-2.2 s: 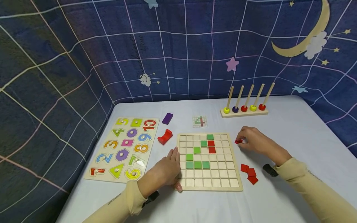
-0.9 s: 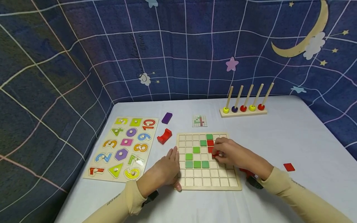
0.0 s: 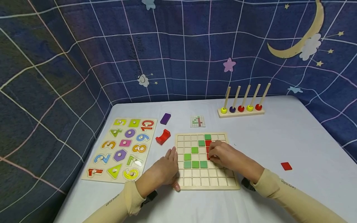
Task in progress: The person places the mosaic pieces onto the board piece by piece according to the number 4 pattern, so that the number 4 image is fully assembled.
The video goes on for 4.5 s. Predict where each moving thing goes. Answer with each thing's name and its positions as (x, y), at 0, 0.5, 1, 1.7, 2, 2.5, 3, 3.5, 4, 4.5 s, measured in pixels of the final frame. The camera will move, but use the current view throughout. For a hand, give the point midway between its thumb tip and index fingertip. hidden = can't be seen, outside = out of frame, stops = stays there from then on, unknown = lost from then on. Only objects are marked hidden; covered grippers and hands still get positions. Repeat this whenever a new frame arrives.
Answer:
red square mosaic tile: (247, 171) (247, 171) (247, 171) (244, 170) (233, 169) (212, 164) stops
right hand: (207, 159) (213, 159) (239, 173) (242, 174) (231, 173) (211, 167) (208, 166) (212, 167) (234, 170) (244, 184)

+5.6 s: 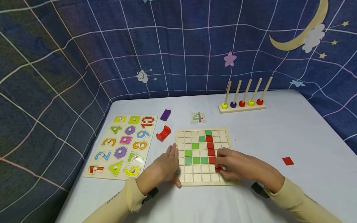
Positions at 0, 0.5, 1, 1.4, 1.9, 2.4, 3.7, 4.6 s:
red square mosaic tile: hidden hidden hidden hidden (241, 163) (239, 163) (214, 177) (215, 177)
right hand: (216, 170) (209, 172) (210, 172) (224, 166) (239, 167) (237, 166) (213, 181) (255, 166)

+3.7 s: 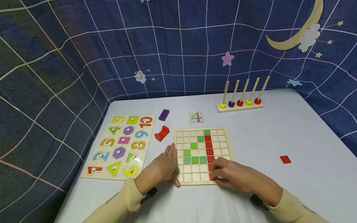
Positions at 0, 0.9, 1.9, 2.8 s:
red square mosaic tile: (286, 159) hidden (285, 160) (227, 158)
right hand: (212, 180) (253, 164) (276, 162) (225, 160)

